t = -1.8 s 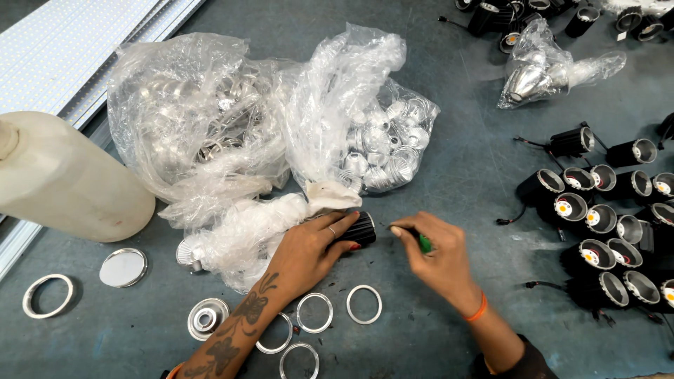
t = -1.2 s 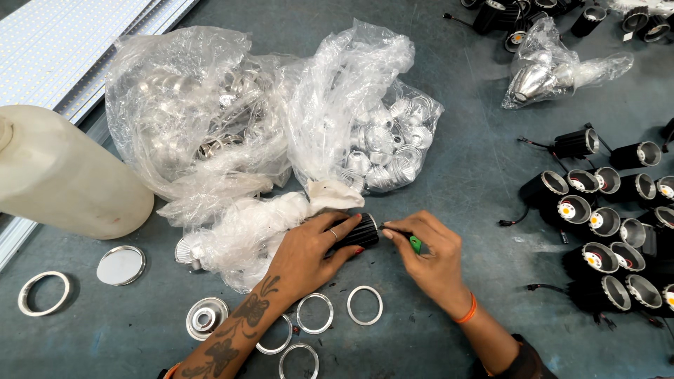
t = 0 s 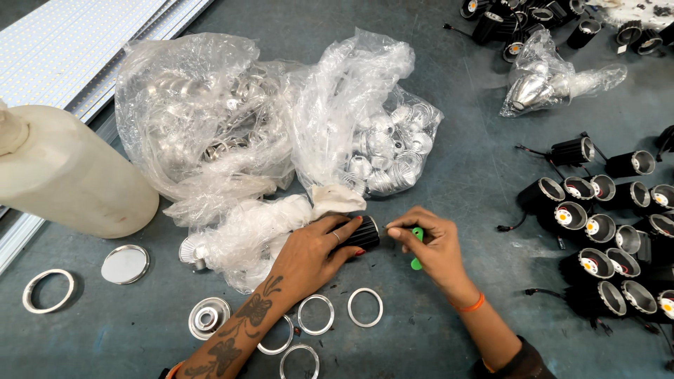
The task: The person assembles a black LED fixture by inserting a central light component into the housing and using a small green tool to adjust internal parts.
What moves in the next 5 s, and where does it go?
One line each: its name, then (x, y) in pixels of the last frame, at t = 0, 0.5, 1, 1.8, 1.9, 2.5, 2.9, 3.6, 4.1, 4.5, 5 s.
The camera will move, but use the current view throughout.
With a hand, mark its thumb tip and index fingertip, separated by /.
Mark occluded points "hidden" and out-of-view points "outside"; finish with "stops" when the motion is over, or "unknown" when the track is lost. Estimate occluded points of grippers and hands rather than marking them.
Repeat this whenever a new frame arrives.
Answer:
right hand: (393, 231)/(390, 228) (390, 232)/(389, 226) (396, 236)/(394, 229) (388, 235)/(387, 227) (388, 235)/(387, 228) (384, 251)/(382, 246) (388, 235)/(387, 230) (390, 242)/(386, 238) (391, 235)/(390, 229) stops

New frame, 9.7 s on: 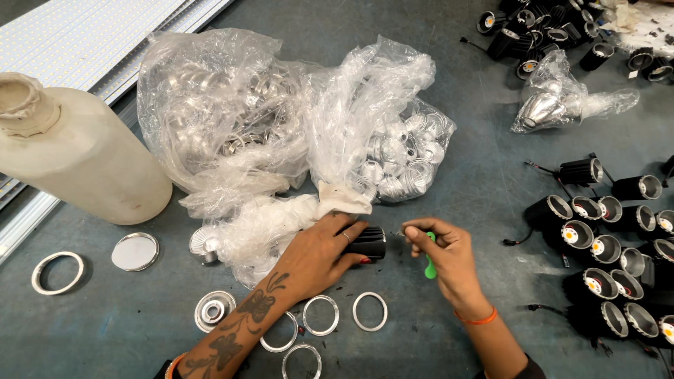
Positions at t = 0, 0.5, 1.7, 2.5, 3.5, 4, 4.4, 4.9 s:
right hand: (411, 233)/(405, 228) (397, 242)/(395, 236) (394, 246)/(389, 242) (402, 251)/(391, 246) (394, 244)/(392, 237) (407, 241)/(403, 234) (396, 246)/(396, 237) (402, 243)/(399, 234)

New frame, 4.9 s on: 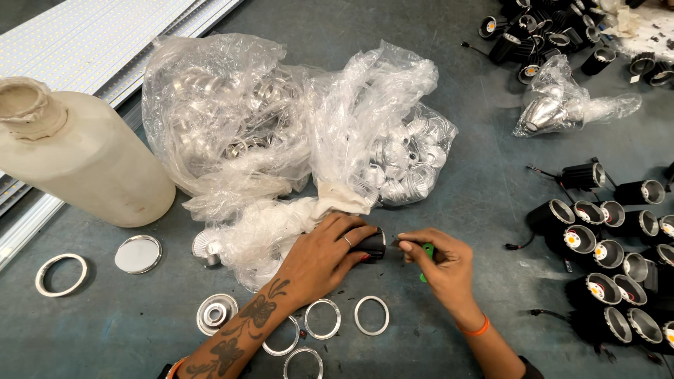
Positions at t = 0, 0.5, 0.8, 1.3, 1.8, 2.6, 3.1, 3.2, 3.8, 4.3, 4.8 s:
small green-handled tool: (427, 255) (413, 262) (437, 243) (419, 257) (422, 259) (417, 260) (419, 259) (419, 259) (418, 259) (418, 259) (423, 256)
left hand: (367, 259)/(374, 228) (370, 262)/(369, 257) (356, 241)/(351, 238) (362, 259)/(368, 228) (360, 260)/(366, 229) (361, 262)/(367, 231) (360, 262)/(368, 232) (360, 262)/(367, 232) (360, 258)/(367, 229) (359, 265)/(368, 233) (360, 265)/(369, 235)
right hand: (405, 245)/(402, 236) (391, 257)/(386, 251) (418, 232)/(414, 224) (399, 244)/(395, 234) (399, 245)/(396, 238) (395, 248)/(392, 240) (395, 247)/(392, 240) (395, 248)/(391, 241) (394, 252)/(389, 245) (394, 249)/(388, 242) (398, 247)/(394, 241)

